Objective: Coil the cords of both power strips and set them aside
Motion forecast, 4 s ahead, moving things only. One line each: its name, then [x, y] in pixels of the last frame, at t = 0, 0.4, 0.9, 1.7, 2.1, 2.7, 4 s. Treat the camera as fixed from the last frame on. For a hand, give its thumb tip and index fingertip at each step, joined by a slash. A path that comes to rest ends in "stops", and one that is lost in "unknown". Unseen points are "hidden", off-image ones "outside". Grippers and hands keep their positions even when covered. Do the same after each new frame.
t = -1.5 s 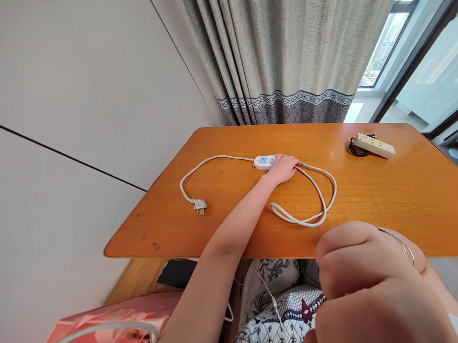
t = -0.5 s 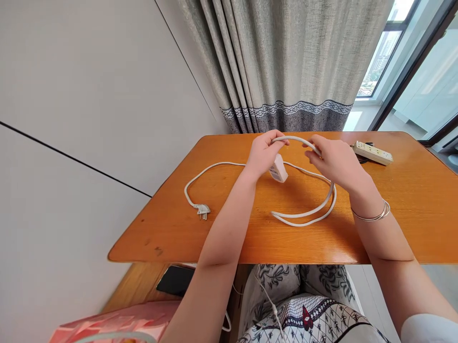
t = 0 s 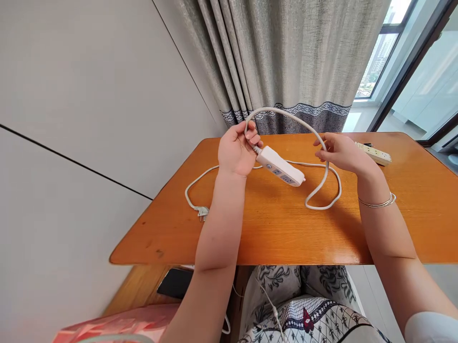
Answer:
white power strip with blue sockets and cord: [281, 167] [275, 152] [270, 156] [272, 175] [270, 176] [286, 202] [292, 202]
left hand: [243, 119]/[250, 126] [224, 121]/[234, 119] [233, 112]/[245, 115] [291, 141]/[292, 139] [282, 128]/[288, 138] [294, 133]/[301, 154] [303, 130]/[296, 161]
right hand: [316, 154]/[314, 148] [312, 163]/[308, 152] [314, 150]/[305, 148] [286, 194]/[276, 169] [318, 138]/[304, 131] [310, 132]/[310, 141] [324, 129]/[308, 131]

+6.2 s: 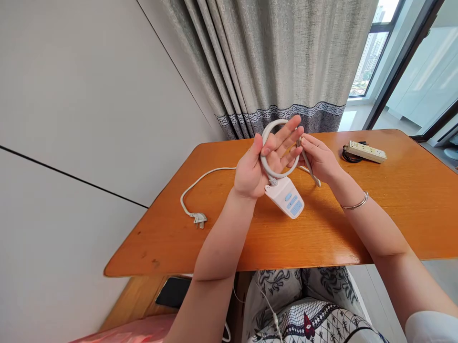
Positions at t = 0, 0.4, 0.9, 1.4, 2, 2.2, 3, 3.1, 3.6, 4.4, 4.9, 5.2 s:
white power strip with blue sockets and cord: [286, 197] [289, 188] [254, 166] [257, 176] [272, 193] [281, 206] [282, 212] [283, 213] [284, 210] [284, 206] stops
left hand: [257, 125]/[271, 143] [260, 124]/[275, 148] [173, 114]/[214, 139] [210, 109]/[231, 140] [257, 129]/[269, 151] [275, 140]/[283, 160] [296, 142]/[295, 157] [295, 141]/[296, 157] [267, 132]/[275, 144] [268, 130]/[277, 143] [275, 131]/[283, 145] [275, 131]/[285, 146]
right hand: [298, 137]/[285, 139] [290, 142]/[283, 152] [290, 155]/[286, 151] [285, 173]/[283, 175] [286, 177]/[274, 163] [288, 170]/[280, 127] [288, 153]/[287, 151] [288, 153]/[288, 151] [301, 136]/[288, 142] [298, 135]/[287, 126] [300, 138]/[298, 134] [299, 140]/[296, 137]

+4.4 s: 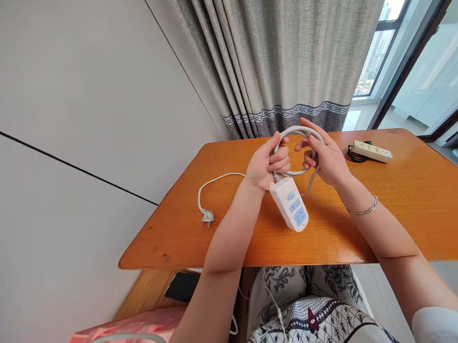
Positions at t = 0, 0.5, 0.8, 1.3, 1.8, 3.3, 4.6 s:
white power strip with blue sockets and cord: [290, 203] [289, 202] [288, 203] [287, 205] [289, 206] [269, 170] [265, 184]
left hand: [274, 129]/[284, 141] [281, 130]/[290, 144] [281, 130]/[291, 144] [287, 129]/[289, 149] [287, 130]/[288, 150] [195, 120]/[220, 131] [273, 129]/[275, 119]
right hand: [304, 134]/[294, 125] [307, 137]/[304, 133] [306, 138]/[302, 136] [315, 119]/[296, 144] [312, 124]/[298, 136] [288, 160]/[281, 150] [291, 181]/[285, 165]

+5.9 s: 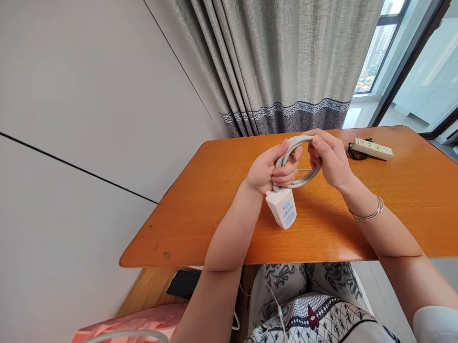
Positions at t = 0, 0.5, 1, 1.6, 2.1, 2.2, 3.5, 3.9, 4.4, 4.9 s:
white power strip with blue sockets and cord: [282, 208] [283, 208] [284, 209] [291, 209] [281, 192] [270, 182] [275, 194] [269, 205] [263, 204] [260, 203]
left hand: [287, 131]/[290, 155] [290, 125]/[287, 159] [290, 125]/[290, 164] [279, 125]/[294, 157] [200, 104]/[235, 156] [142, 90]/[220, 150] [299, 144]/[310, 152] [321, 165]/[307, 188] [305, 185]/[299, 178] [300, 184]/[299, 176]
right hand: [311, 133]/[298, 146] [312, 135]/[303, 150] [317, 134]/[295, 132] [321, 128]/[301, 138] [293, 147]/[274, 150] [286, 152]/[274, 155] [286, 170]/[294, 156] [287, 180]/[294, 166] [298, 168]/[303, 156] [299, 167]/[297, 157]

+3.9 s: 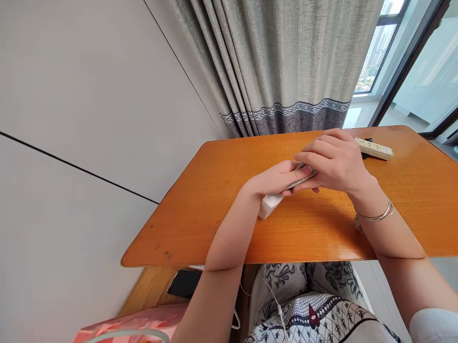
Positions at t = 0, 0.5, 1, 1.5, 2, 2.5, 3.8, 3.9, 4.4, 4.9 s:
white power strip with blue sockets and cord: [270, 205] [264, 203] [261, 203] [272, 206] [278, 205] [283, 204] [293, 199] [293, 200] [290, 199] [280, 184]
left hand: [321, 165]/[308, 188] [306, 185]/[299, 178] [300, 183]/[299, 176] [292, 166]/[283, 167] [278, 125]/[283, 156] [267, 123]/[277, 149] [270, 125]/[287, 152] [274, 127]/[290, 154] [252, 119]/[275, 143] [220, 112]/[251, 138]
right hand: [287, 180]/[295, 166] [298, 168]/[303, 156] [300, 167]/[297, 157] [313, 148]/[290, 152] [310, 131]/[304, 153] [313, 119]/[289, 143] [323, 123]/[297, 144] [328, 124]/[300, 145] [315, 128]/[290, 144] [282, 170]/[284, 146]

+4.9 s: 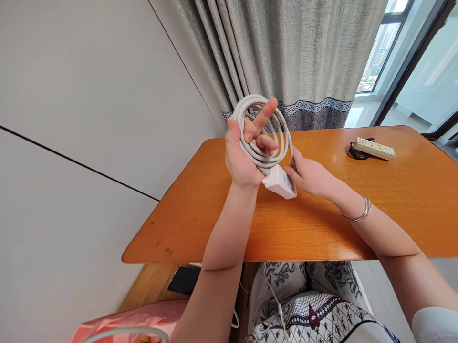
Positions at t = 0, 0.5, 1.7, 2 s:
white power strip with blue sockets and cord: [281, 183] [284, 182] [291, 194] [282, 203]
left hand: [221, 109]/[253, 136] [276, 131]/[279, 159] [244, 118]/[265, 140] [255, 119]/[271, 142]
right hand: [283, 168]/[285, 144] [291, 177]/[293, 139] [292, 143]/[283, 145] [309, 128]/[316, 98]

